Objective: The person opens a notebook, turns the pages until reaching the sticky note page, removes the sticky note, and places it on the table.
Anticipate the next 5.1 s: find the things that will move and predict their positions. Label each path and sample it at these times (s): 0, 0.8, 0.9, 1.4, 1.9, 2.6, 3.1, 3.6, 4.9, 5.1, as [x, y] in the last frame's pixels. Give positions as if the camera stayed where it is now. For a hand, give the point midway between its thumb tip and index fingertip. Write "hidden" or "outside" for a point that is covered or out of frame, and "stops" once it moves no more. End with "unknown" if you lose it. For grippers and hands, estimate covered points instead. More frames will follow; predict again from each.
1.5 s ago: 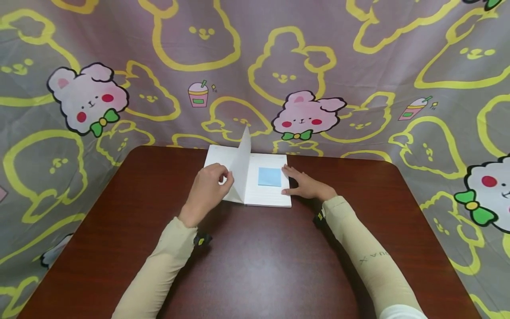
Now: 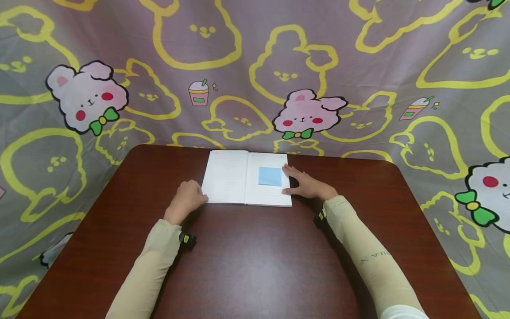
left hand: [200, 200] [218, 186] [229, 182] [246, 169] [243, 172] unknown

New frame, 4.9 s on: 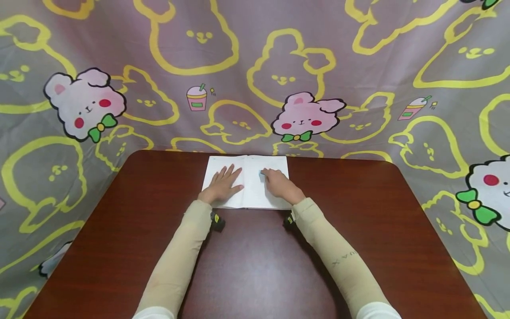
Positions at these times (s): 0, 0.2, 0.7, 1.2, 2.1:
blue sticky note: [265, 175] [266, 175] [272, 168] [291, 161] [299, 175]
right hand: [263, 174] [264, 172] [272, 168] [291, 160] [298, 175]

